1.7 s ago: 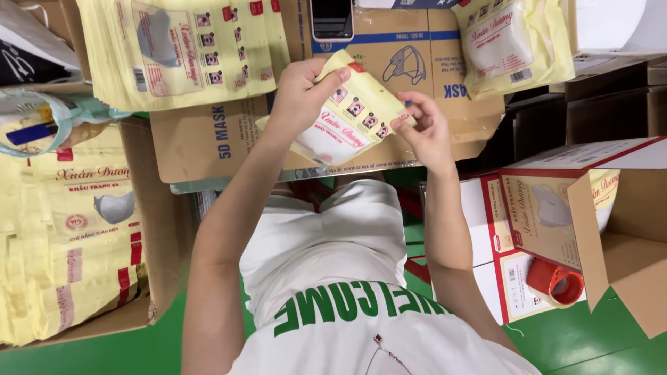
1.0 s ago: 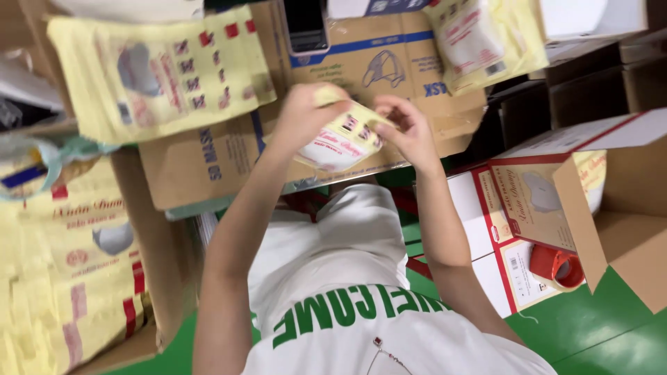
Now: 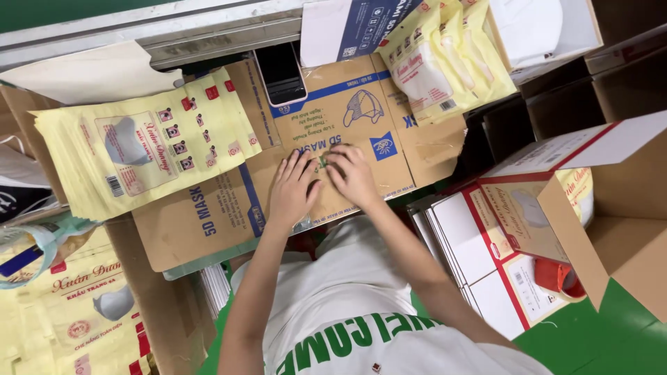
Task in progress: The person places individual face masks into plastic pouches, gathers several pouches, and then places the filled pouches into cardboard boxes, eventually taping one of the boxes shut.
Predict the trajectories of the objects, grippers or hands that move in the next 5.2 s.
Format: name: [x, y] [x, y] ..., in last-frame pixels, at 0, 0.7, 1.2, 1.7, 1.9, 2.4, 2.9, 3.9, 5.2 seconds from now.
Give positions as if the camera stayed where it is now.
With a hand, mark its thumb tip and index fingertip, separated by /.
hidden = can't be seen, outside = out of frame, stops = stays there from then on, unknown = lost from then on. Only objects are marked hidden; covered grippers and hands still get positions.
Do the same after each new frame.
yellow mask pouch: [162, 141] [162, 141] [162, 141] [162, 141] [162, 141] [162, 141] [162, 141] [175, 142] [274, 198]
stack of white face masks: hidden hidden hidden hidden [290, 48] [330, 154] [324, 160] [370, 144] [342, 180]
left hand: [321, 182]/[315, 160] [319, 184]/[313, 164] [152, 59]/[109, 40] unknown
right hand: [329, 168]/[329, 157] [332, 172]/[330, 166] [328, 174]/[326, 170] [328, 171]/[327, 164] [329, 153]/[350, 118] [335, 179]/[356, 127] [320, 189]/[342, 131] [356, 156]/[352, 137] [340, 196]/[342, 145]

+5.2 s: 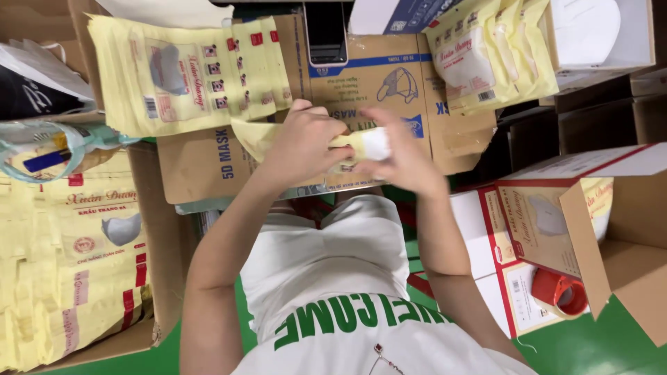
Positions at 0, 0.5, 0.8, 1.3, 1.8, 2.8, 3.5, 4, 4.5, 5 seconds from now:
yellow mask pouch: [307, 144] [322, 149] [320, 151] [355, 123] [442, 50] [444, 61] stops
left hand: [347, 154]/[340, 138] [334, 125]/[330, 127] [330, 120]/[327, 124] [330, 103]/[332, 92] [345, 151]/[340, 126] [340, 153]/[338, 131] stops
right hand: [367, 160]/[381, 108] [374, 157]/[367, 147] [369, 149]/[369, 137] [387, 139]/[406, 92] [433, 69]/[450, 36] [348, 150]/[347, 145] stops

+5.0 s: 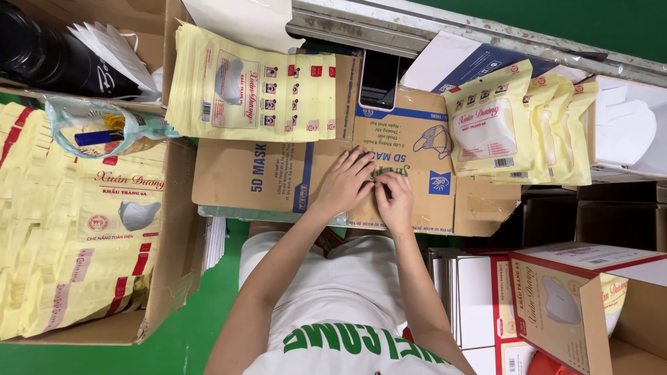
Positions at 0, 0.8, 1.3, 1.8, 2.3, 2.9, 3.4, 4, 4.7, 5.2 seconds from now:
yellow mask pouch: [258, 93] [258, 93] [258, 93] [258, 93] [258, 93] [258, 93] [258, 93] [258, 93] [274, 87] [281, 99]
stack of white face masks: hidden hidden hidden hidden outside [399, 165] [394, 163] [388, 143] [391, 156] [406, 143]
left hand: [371, 184]/[373, 164] [371, 185]/[373, 164] [368, 176]/[371, 162] outside outside [391, 188]/[394, 119] [386, 190]/[388, 138] [377, 170]/[368, 132] [287, 105]/[284, 96] [312, 120]/[309, 120]
right hand: [378, 183]/[378, 179] [377, 184]/[378, 180] [378, 181]/[378, 177] [380, 185]/[381, 181] [383, 177]/[385, 170] [396, 190]/[426, 156] [378, 190]/[424, 145] [384, 173]/[417, 143] [420, 170]/[421, 153] [413, 159]/[417, 149]

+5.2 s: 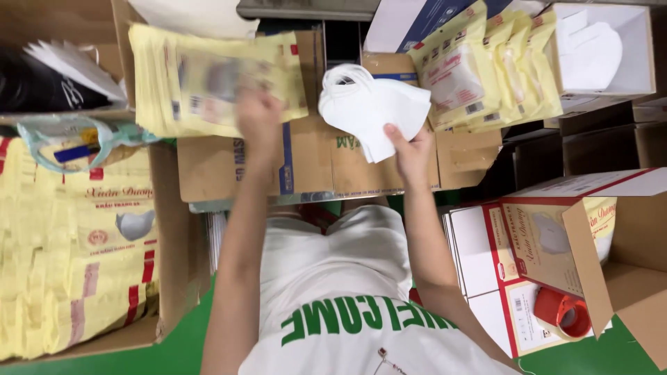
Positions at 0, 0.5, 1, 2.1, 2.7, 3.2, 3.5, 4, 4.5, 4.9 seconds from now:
yellow mask pouch: [238, 85] [345, 93] [316, 131] [338, 153] [429, 71] [445, 82] stops
stack of white face masks: [375, 109] [391, 124] [380, 140] hidden hidden hidden hidden hidden hidden hidden
stack of white face masks: hidden hidden hidden hidden hidden outside [383, 22] [359, 107] [349, 125] [348, 144]
left hand: [278, 102]/[276, 103] [358, 136]/[354, 130] [357, 148]/[353, 134] [354, 130]/[349, 127] outside outside [348, 44]/[348, 34] [342, 150]/[338, 118] [356, 164]/[329, 98] [346, 157]/[333, 107]
right hand: [384, 124]/[388, 113] [393, 124]/[409, 109] [376, 156]/[389, 114] [378, 146]/[380, 131] [430, 80]/[455, 21] [371, 151]/[375, 128] [364, 116]/[419, 78] [363, 152]/[377, 127] [355, 154]/[366, 128] [343, 165]/[376, 107]

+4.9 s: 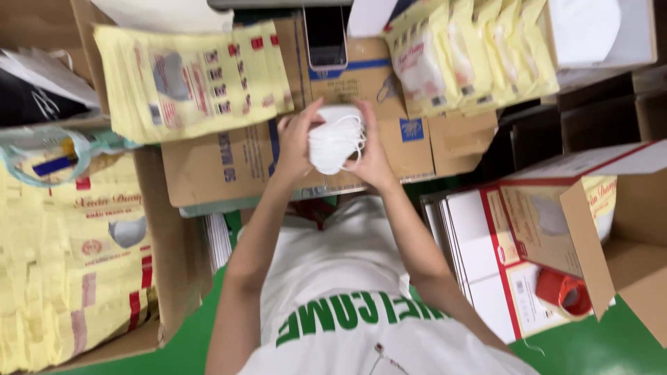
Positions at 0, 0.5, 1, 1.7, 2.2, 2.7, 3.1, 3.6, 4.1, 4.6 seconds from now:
yellow mask pouch: [203, 79] [203, 79] [203, 79] [210, 81] [224, 67] [316, 56] [328, 110] [321, 164] [325, 156] [331, 158]
stack of white face masks: [336, 138] [335, 121] [328, 110] [399, 134] [358, 106] [337, 102] [381, 122] [370, 145] hidden hidden
left hand: [335, 150]/[318, 102] [338, 152]/[311, 95] [336, 131]/[330, 119] [245, 86]/[235, 83] [258, 94]/[255, 91] [326, 121]/[316, 110] [350, 137]/[343, 126] [347, 150]/[334, 141] [326, 118]/[328, 117] [338, 130]/[339, 123]
right hand: [331, 159]/[360, 98] [337, 154]/[369, 97] [351, 134]/[362, 109] [378, 128]/[377, 118] [372, 118]/[376, 109] [357, 117]/[365, 100] [377, 121]/[395, 105] [369, 157]/[370, 115] [372, 154]/[371, 133] [361, 142]/[364, 137]

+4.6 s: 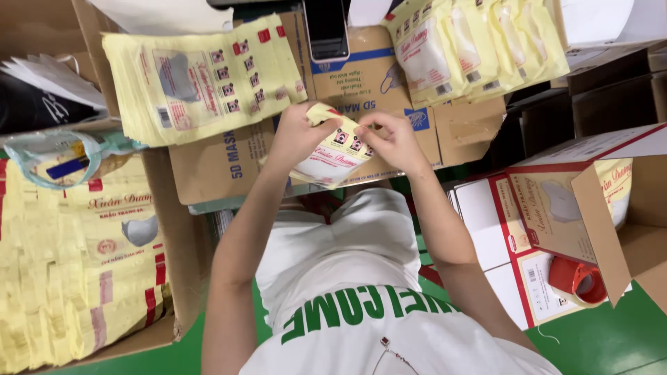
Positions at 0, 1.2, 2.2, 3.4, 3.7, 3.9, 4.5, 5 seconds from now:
yellow mask pouch: [328, 151] [406, 55] stops
yellow mask pouch: [208, 79] [208, 79] [208, 79] [212, 83] [214, 80] [255, 113] [296, 98] [311, 168]
stack of white face masks: hidden outside [348, 114] [359, 118] [362, 117] [378, 109] [340, 147] [369, 159]
left hand: [334, 122]/[336, 115] outside [351, 145]/[326, 97] [238, 80]/[221, 73] [227, 84]/[219, 77] [286, 119]/[285, 116] [302, 135]/[303, 129] [326, 173]/[322, 155]
right hand: [359, 134]/[361, 128] [347, 124]/[346, 106] [346, 149]/[379, 91] [376, 124]/[377, 116] [383, 126]/[384, 114] [393, 123]/[395, 107] [357, 153]/[364, 130] [368, 165]/[365, 147]

